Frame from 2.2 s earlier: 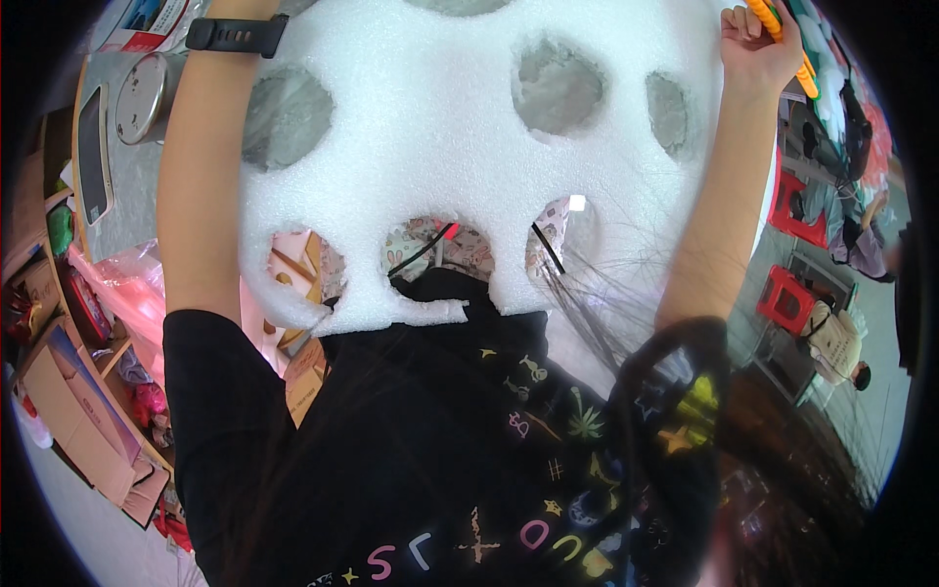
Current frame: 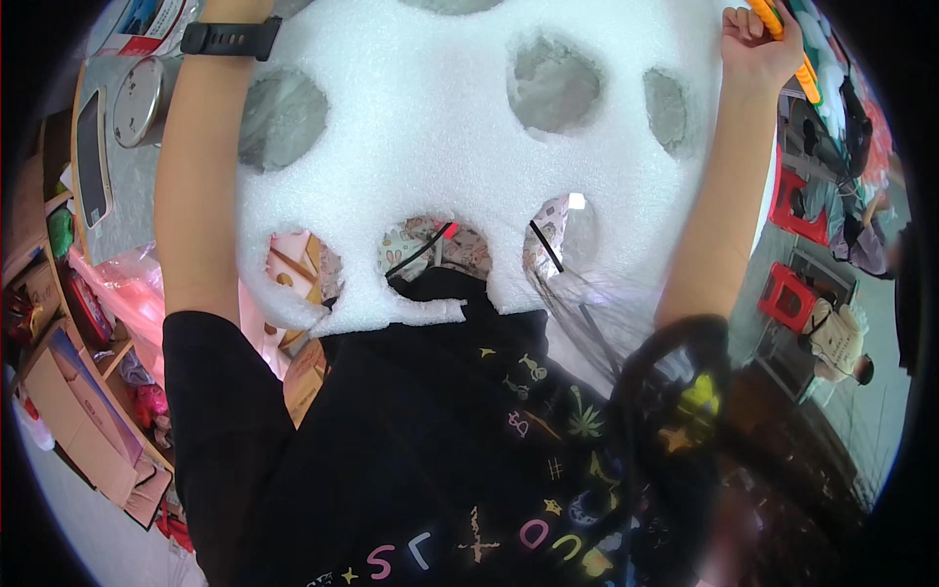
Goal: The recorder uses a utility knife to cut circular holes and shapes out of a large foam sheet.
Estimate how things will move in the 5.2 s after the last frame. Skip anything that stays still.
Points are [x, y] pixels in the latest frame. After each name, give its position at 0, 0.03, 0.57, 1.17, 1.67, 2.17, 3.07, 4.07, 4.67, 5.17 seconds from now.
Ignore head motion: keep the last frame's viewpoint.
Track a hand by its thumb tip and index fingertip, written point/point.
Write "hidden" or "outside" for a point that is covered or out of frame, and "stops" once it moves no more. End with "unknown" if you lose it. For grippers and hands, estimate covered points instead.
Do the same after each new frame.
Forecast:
orange utility knife: [782, 34] [782, 34] [762, 24] [753, 23] [753, 20] [757, 24] [761, 28] [750, 21] stops
right hand: [783, 6]/[767, 2] [784, 7]/[769, 2] outside/[763, 9] outside/[766, 11] outside/[760, 7] outside/[766, 10] outside/[767, 9] outside [753, 2]/[752, 9] outside/[748, 6]

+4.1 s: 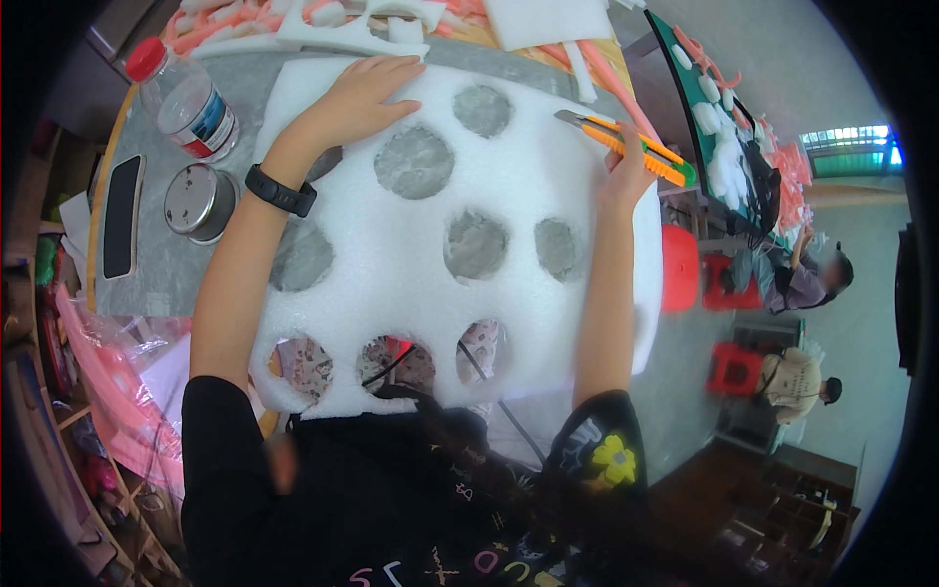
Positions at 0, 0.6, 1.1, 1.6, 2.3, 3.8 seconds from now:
orange utility knife: [632, 147] [635, 149] [633, 147] [636, 138] [636, 114] [734, 278]
large white foam sheet with round holes: [443, 235] [443, 235] [443, 235] [443, 235] [443, 235] [570, 245]
right hand: [626, 123]/[627, 127] [635, 128]/[636, 133] [632, 124]/[633, 132] [655, 137]/[638, 125] [675, 148]/[640, 98] [739, 298]/[715, 273]

